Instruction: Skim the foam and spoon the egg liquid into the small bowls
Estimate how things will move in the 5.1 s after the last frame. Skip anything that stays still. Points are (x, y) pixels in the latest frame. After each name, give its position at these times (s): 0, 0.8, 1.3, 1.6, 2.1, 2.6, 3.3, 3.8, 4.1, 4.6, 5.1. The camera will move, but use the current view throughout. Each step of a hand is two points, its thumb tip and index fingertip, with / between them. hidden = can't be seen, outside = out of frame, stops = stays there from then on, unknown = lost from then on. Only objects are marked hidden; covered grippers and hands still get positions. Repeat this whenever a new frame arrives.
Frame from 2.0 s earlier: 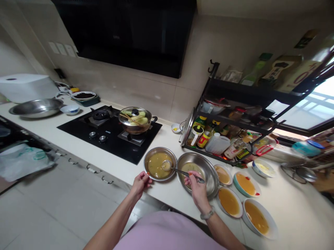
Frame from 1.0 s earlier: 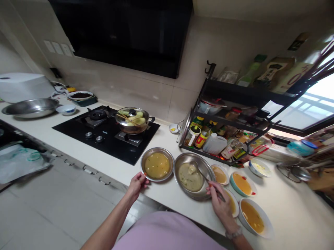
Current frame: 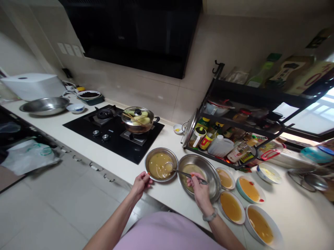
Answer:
metal ladle with dark handle: (182, 174) (203, 176) (205, 178) (185, 175) (182, 175) (193, 176) (209, 182) (180, 178) (182, 175) (194, 177) (214, 186)
right hand: (192, 174)/(191, 174) (215, 179)/(214, 179) (210, 195)/(206, 189) (193, 185)/(188, 182) (192, 176)/(191, 176) (204, 179)/(204, 178) (213, 199)/(210, 193) (186, 185)/(181, 183) (190, 176)/(188, 176) (205, 180)/(204, 178) (217, 196)/(214, 192)

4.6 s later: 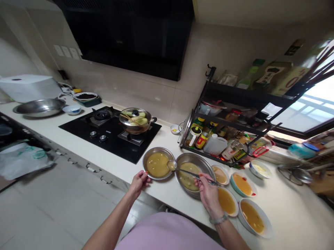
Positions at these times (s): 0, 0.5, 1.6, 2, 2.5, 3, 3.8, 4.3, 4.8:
metal ladle with dark handle: (190, 173) (208, 181) (173, 179) (174, 181) (182, 181) (202, 194) (170, 179) (177, 180) (204, 187)
left hand: (149, 172)/(145, 176) (149, 171)/(145, 177) (144, 165)/(144, 171) stops
right hand: (200, 175)/(200, 174) (212, 190)/(209, 186) (180, 178)/(180, 177) (182, 181)/(184, 180) (193, 184)/(195, 182) (204, 199)/(203, 194) (176, 179)/(175, 178) (187, 182)/(190, 181) (211, 191)/(212, 189)

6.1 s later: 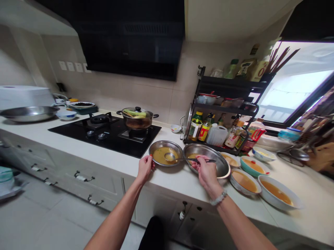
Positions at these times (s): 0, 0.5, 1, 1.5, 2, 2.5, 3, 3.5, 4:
metal ladle with dark handle: (187, 159) (210, 156) (213, 161) (181, 161) (185, 160) (210, 157) (219, 160) (185, 160) (186, 161)
right hand: (196, 155)/(198, 156) (219, 154)/(220, 154) (216, 174)/(212, 171) (186, 162)/(184, 162) (194, 155)/(195, 157) (221, 156)/(222, 156) (221, 172)/(217, 169) (189, 161)/(187, 161) (194, 156)/(196, 157)

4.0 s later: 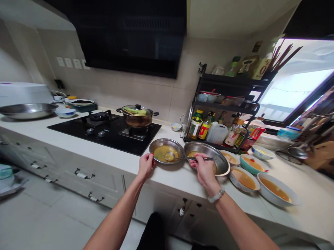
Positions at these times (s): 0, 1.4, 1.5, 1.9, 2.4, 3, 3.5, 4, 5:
metal ladle with dark handle: (187, 158) (210, 156) (200, 155) (183, 159) (187, 158) (202, 153) (221, 161) (196, 159) (190, 156)
right hand: (194, 154)/(196, 155) (214, 163)/(210, 160) (207, 160)/(203, 158) (188, 156)/(187, 157) (195, 154)/(197, 154) (211, 151)/(213, 151) (227, 161)/(226, 159) (203, 162)/(199, 161) (199, 154)/(201, 154)

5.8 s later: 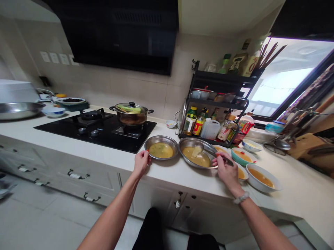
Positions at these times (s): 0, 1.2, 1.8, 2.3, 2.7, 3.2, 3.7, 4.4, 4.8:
metal ladle with dark handle: (212, 154) (179, 154) (192, 152) (213, 155) (201, 152) (179, 155) (184, 153) (207, 148) (209, 153)
right hand: (217, 155)/(215, 154) (187, 150)/(189, 151) (202, 150)/(204, 149) (218, 156)/(217, 155) (205, 158)/(204, 156) (183, 154)/(181, 154) (192, 150)/(193, 150) (216, 146)/(218, 147) (211, 161)/(209, 158)

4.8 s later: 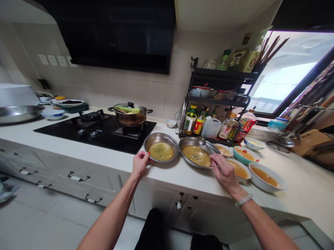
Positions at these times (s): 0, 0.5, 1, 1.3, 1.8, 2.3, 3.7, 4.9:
metal ladle with dark handle: (210, 153) (180, 156) (186, 153) (190, 151) (213, 152) (193, 153) (185, 154) (206, 151)
right hand: (212, 161)/(209, 158) (186, 155)/(184, 156) (194, 150)/(196, 150) (200, 149)/(203, 148) (220, 153)/(219, 152) (199, 161)/(196, 158) (194, 151)/(196, 151) (212, 157)/(208, 154)

